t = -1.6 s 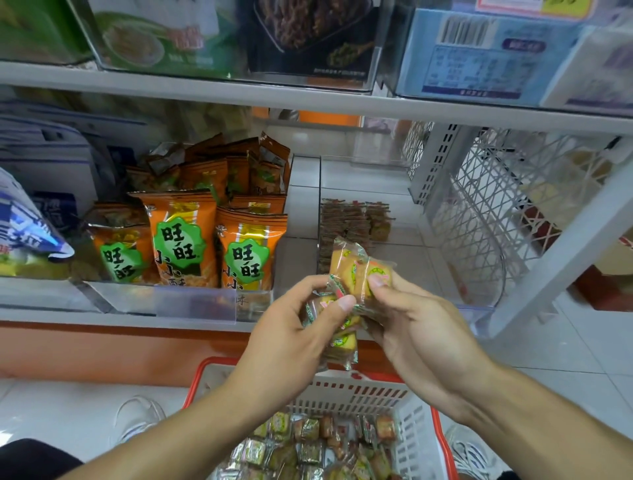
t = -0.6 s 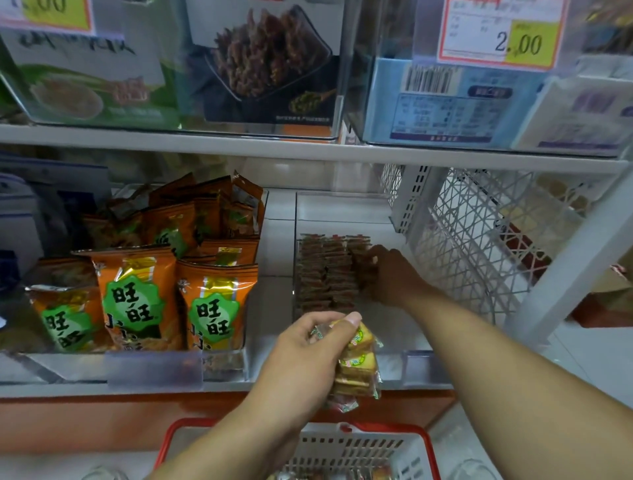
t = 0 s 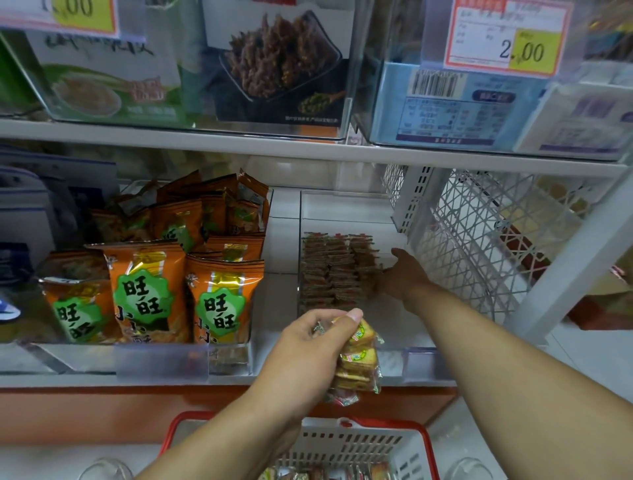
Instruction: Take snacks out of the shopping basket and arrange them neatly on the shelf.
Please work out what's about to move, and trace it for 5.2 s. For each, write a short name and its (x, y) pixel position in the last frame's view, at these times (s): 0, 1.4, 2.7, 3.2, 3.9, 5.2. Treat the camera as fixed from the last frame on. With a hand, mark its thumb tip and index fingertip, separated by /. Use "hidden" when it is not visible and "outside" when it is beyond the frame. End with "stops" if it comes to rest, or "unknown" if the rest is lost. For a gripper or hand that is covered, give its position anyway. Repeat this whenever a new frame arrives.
handful of wrapped yellow snacks: (354, 359) (354, 366) (358, 348) (378, 347) (388, 299) hidden
wrapped square snack with yellow label: hidden hidden (316, 352) (327, 352) (330, 348) (339, 332)
left hand: (358, 304)/(360, 316) (359, 314)/(362, 327) (361, 388)/(355, 322) (382, 391)/(361, 311) (350, 376)/(328, 277) (329, 346)/(334, 277)
right hand: (371, 278)/(391, 250) (376, 259)/(376, 255) (380, 367)/(355, 340) (397, 350)/(359, 322) (381, 321)/(378, 292) (350, 351)/(338, 306)

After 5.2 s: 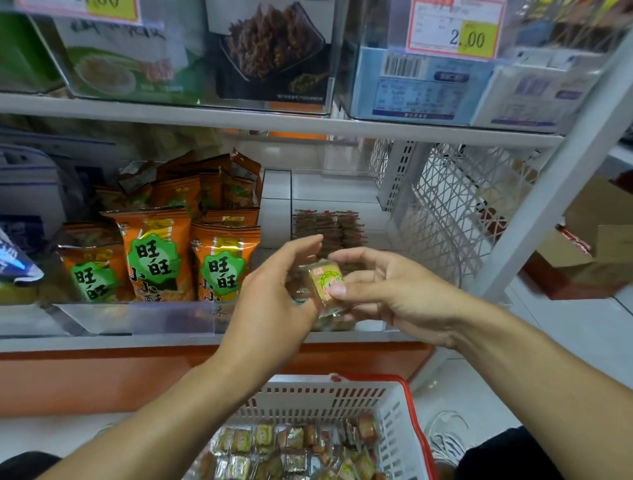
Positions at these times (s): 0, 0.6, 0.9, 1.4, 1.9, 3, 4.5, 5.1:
wrapped square snack with yellow label: (327, 285) (373, 279) (360, 279) (363, 277) (360, 275) hidden hidden hidden
small bunch of wrapped square snacks: hidden hidden hidden hidden hidden hidden (295, 464) (337, 330)
left hand: (319, 297)/(322, 237) (359, 354)/(359, 281) (360, 358)/(357, 280) (362, 355)/(359, 278) (364, 363)/(369, 309) outside/(265, 453) (294, 468)/(295, 430) (340, 358)/(345, 319)
right hand: (336, 294)/(326, 264) (382, 288)/(377, 272) (364, 289)/(372, 257) (375, 270)/(367, 265) (357, 263)/(374, 241) outside/(324, 444) (350, 459)/(345, 462) (346, 321)/(339, 320)

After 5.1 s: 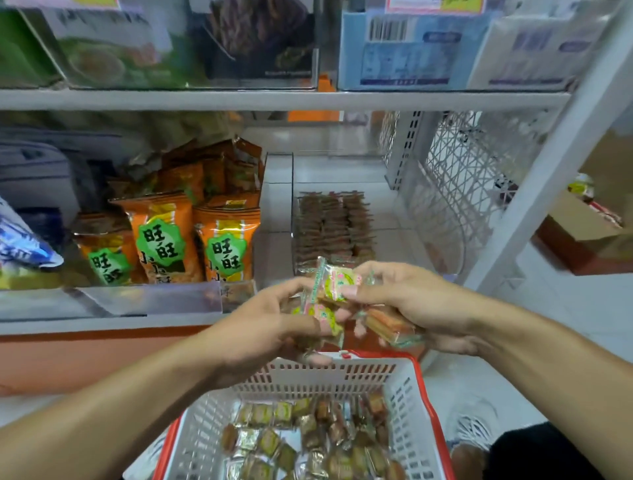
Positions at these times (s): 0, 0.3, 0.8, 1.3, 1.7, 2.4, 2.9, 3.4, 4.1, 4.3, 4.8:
small bunch of wrapped square snacks: (327, 300) (327, 276) (319, 273) (317, 262) (321, 283) (371, 257) (367, 269) (367, 269) (367, 269) (367, 269) hidden
wrapped orange square snack: (391, 326) (404, 306) (398, 316) (390, 310) (380, 339) (410, 269) (409, 260) (343, 259) (349, 262) (376, 245) (375, 267)
left hand: (337, 330)/(343, 293) (329, 329)/(329, 272) (326, 308)/(327, 262) (316, 299)/(316, 237) (310, 308)/(328, 240) (344, 327)/(365, 280) (344, 313)/(358, 275) (339, 276)/(342, 269) (322, 273)/(326, 252) (344, 303)/(348, 261) (347, 340)/(360, 295)
right hand: (342, 294)/(338, 295) (356, 276)/(350, 274) (354, 283)/(348, 283) (348, 262)/(332, 262) (334, 298)/(316, 291) (381, 274)/(372, 248) (375, 259)/(385, 227) (350, 223)/(332, 227) (344, 286)/(340, 262) (372, 261)/(371, 242) (383, 274)/(382, 259)

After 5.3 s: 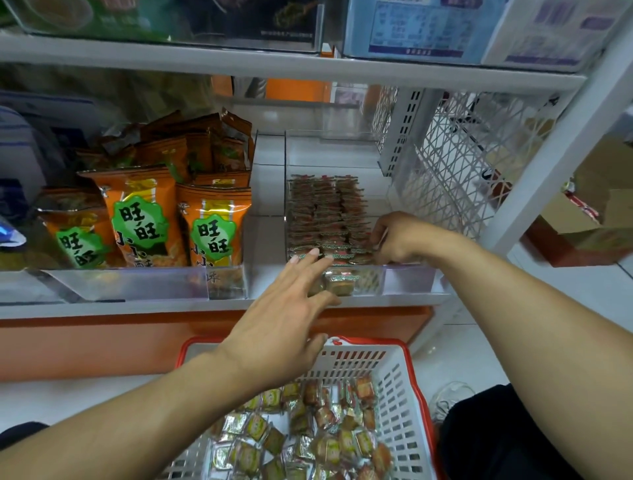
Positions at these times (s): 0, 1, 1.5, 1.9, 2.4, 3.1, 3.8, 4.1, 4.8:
handful of green-edged wrapped snacks: hidden (329, 452) (333, 440) (328, 407) (296, 302) (317, 309) (316, 294) (322, 304) (322, 304)
wrapped yellow square snack: hidden hidden hidden hidden hidden hidden hidden (353, 256) (384, 243)
left hand: (335, 332)/(350, 295) (312, 467)/(309, 434) (336, 446)/(328, 431) (325, 398)/(325, 401) (300, 291)/(331, 278) (329, 295)/(336, 288) (327, 298)/(337, 260) (337, 320)/(340, 265) (324, 310)/(325, 269)
right hand: (379, 259)/(376, 251) (343, 460)/(336, 412) (351, 450)/(340, 421) (351, 410)/(343, 388) (349, 307)/(310, 283) (346, 303)/(318, 282) (331, 279)/(333, 213) (347, 281)/(354, 207) (375, 249)/(380, 237)

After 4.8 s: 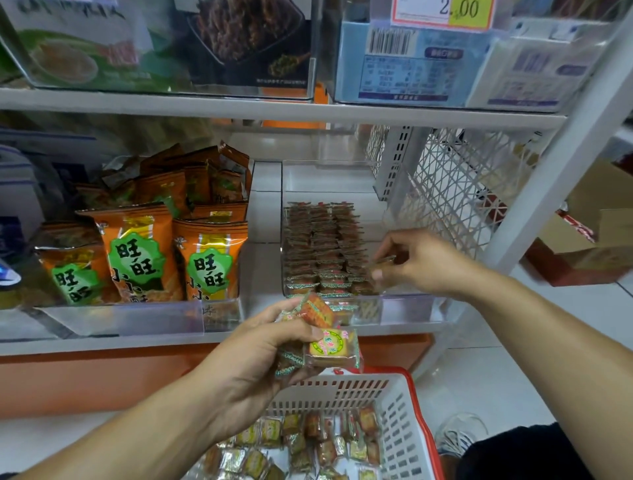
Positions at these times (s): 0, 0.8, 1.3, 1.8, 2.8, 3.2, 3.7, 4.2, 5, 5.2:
handful of green-edged wrapped snacks: (318, 338) (315, 327) (312, 325) (308, 327) (320, 339) (324, 334) (326, 345) (310, 318) (309, 331) (320, 316)
wrapped yellow square snack: (381, 272) (370, 294) hidden hidden hidden hidden hidden hidden hidden hidden
left hand: (321, 346)/(321, 301) (318, 328)/(315, 287) (315, 301)/(325, 278) (299, 268)/(332, 306) (326, 312)/(336, 322) (296, 313)/(321, 299) (312, 337)/(329, 299) (275, 276)/(303, 265) (283, 282)/(323, 304) (279, 258)/(341, 293)
right hand: (371, 278)/(376, 266) (363, 297)/(380, 299) (332, 344)/(333, 305) (335, 335)/(328, 297) (345, 345)/(331, 303) (355, 349)/(337, 328) (346, 376)/(328, 333) (320, 331)/(286, 324) (295, 374)/(285, 289) (310, 354)/(298, 287)

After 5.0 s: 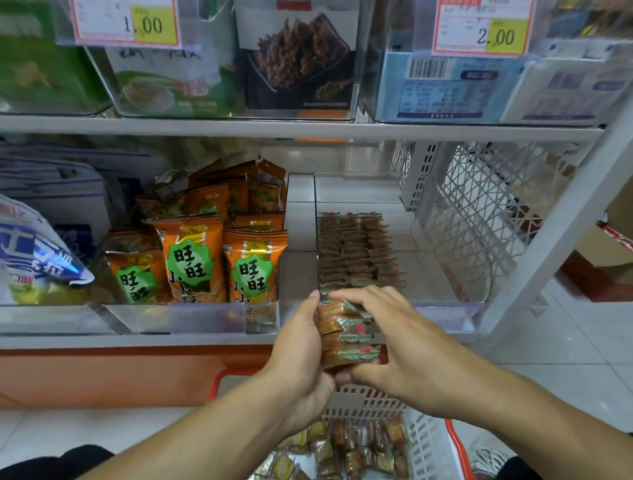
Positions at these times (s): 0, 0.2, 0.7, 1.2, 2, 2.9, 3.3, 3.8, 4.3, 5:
handful of green-edged wrapped snacks: (346, 334) (358, 319) (404, 233) (397, 231) (392, 227) hidden hidden hidden hidden hidden
handful of wrapped yellow-brown snacks: hidden hidden hidden hidden hidden hidden hidden outside outside (348, 472)
left hand: (321, 287)/(357, 309) (318, 264)/(376, 299) (390, 335)/(390, 268) (391, 351)/(391, 280) (390, 353)/(390, 279) (386, 346)/(389, 332) outside/(295, 449) outside outside (344, 474)/(352, 478)
right hand: (335, 373)/(326, 292) (349, 354)/(338, 291) (407, 241)/(408, 218) (398, 235)/(397, 218) (395, 227)/(395, 220) (410, 209)/(388, 192) outside/(379, 473) outside outside outside/(353, 449)

